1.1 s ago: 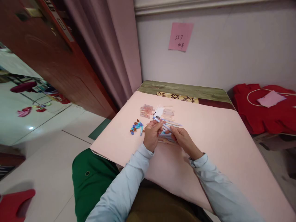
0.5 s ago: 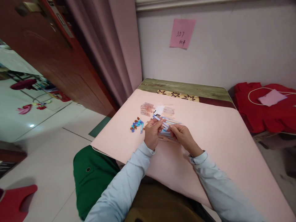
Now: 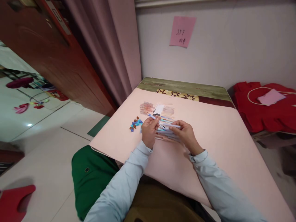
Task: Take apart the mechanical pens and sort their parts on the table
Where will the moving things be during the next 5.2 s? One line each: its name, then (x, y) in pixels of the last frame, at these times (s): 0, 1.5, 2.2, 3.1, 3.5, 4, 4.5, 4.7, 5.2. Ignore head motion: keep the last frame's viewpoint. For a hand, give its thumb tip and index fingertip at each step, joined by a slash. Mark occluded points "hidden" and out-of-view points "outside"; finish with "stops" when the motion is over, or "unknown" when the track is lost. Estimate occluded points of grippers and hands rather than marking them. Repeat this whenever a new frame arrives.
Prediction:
left hand: (160, 118)/(158, 118) (157, 123)/(156, 122) (154, 122)/(156, 122) (157, 119)/(154, 116) (160, 121)/(158, 119) (163, 122)/(161, 122) (164, 120)/(162, 121) (164, 119)/(163, 120) (163, 118)/(162, 119)
right hand: (170, 127)/(173, 127) (172, 126)/(171, 125) (176, 123)/(176, 122) (171, 125)/(171, 125) (167, 128)/(164, 131) (165, 129)/(166, 137) (167, 126)/(167, 134) (167, 129)/(170, 129) (169, 125)/(169, 130)

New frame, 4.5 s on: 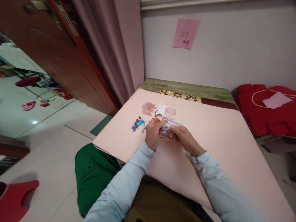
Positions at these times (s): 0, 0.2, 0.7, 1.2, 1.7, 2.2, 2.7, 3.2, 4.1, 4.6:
peach mechanical pen: (166, 125) (168, 125) (167, 123) (168, 123) (174, 122) (184, 122) (172, 123) hidden hidden hidden
periwinkle blue mechanical pen: (173, 121) (173, 121) (173, 121) (173, 121) (173, 121) (173, 121) (173, 121) (173, 121) (165, 125) (168, 124)
peach pen grip section: hidden hidden hidden hidden (154, 115) (152, 116) (156, 121) hidden hidden hidden
left hand: (166, 121)/(165, 121) (166, 119)/(165, 120) (166, 118)/(165, 119) (162, 117)/(159, 119) (161, 122)/(158, 120) (154, 121)/(152, 118) (158, 123)/(156, 121) (155, 120)/(155, 120) (165, 121)/(165, 121) (165, 119)/(166, 120)
right hand: (170, 126)/(169, 134) (169, 129)/(172, 130) (171, 125)/(171, 131) (171, 127)/(174, 129) (177, 125)/(177, 122) (185, 122)/(185, 122) (175, 125)/(173, 123) (181, 123)/(180, 124) (170, 127)/(166, 136) (168, 129)/(169, 129)

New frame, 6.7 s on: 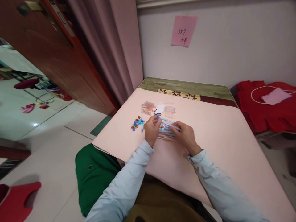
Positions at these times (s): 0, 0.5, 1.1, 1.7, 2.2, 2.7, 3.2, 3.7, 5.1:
left hand: (163, 120)/(161, 119) (156, 120)/(154, 117) (161, 121)/(161, 120) (156, 121)/(158, 121) (150, 119)/(149, 122) (151, 121)/(151, 122) (155, 117)/(153, 114) (163, 120)/(163, 118) (166, 117)/(165, 118)
right hand: (170, 127)/(172, 128) (172, 127)/(173, 124) (171, 125)/(172, 125) (172, 125)/(172, 125) (196, 120)/(195, 121) (179, 122)/(177, 121) (177, 122)/(178, 122) (170, 125)/(167, 131) (170, 125)/(172, 129)

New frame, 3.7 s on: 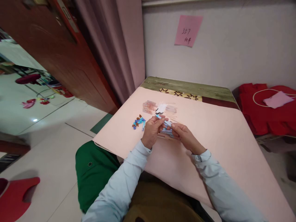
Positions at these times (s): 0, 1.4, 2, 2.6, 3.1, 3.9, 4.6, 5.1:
pale blue mechanical pen: (167, 122) (169, 121) (168, 120) (176, 122) (190, 121) (176, 122) hidden hidden
left hand: (165, 119)/(165, 118) (168, 116)/(167, 117) (164, 115)/(162, 115) (159, 120)/(158, 109) (157, 116)/(152, 112) (154, 119)/(154, 118) (177, 137)/(176, 136) (159, 137)/(157, 127)
right hand: (171, 124)/(169, 131) (172, 125)/(173, 128) (172, 126)/(174, 127) (178, 123)/(179, 122) (191, 120)/(191, 120) (181, 121)/(180, 120) (179, 123)/(177, 120) (182, 121)/(180, 120)

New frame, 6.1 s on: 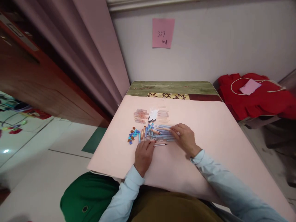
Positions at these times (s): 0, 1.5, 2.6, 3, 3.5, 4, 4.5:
left hand: (153, 146)/(155, 143) (151, 141)/(151, 137) (151, 127)/(150, 125) (170, 135)/(167, 124) (171, 139)/(168, 127) (141, 138)/(141, 132) (134, 141)/(130, 133)
right hand: (171, 130)/(170, 130) (174, 126)/(171, 124) (178, 125)/(175, 123) (181, 123)/(176, 119) (184, 121)/(177, 119) (172, 125)/(171, 126) (170, 124)/(169, 125)

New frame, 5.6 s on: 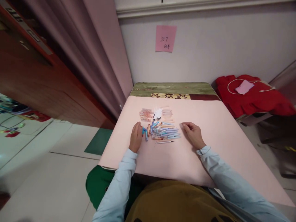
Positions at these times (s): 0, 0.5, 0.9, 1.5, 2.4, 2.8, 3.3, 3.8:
left hand: (140, 127)/(141, 123) (149, 128)/(149, 125) (160, 123)/(158, 122) (160, 131)/(161, 132) (162, 133)/(161, 134) (162, 136)/(163, 135) (159, 139)/(160, 134) (168, 145)/(166, 136)
right hand: (184, 125)/(182, 125) (180, 126)/(178, 126) (180, 126)/(178, 126) (170, 135)/(170, 131) (174, 131)/(173, 131) (172, 134)/(172, 132) (178, 129)/(178, 129) (180, 128)/(179, 127)

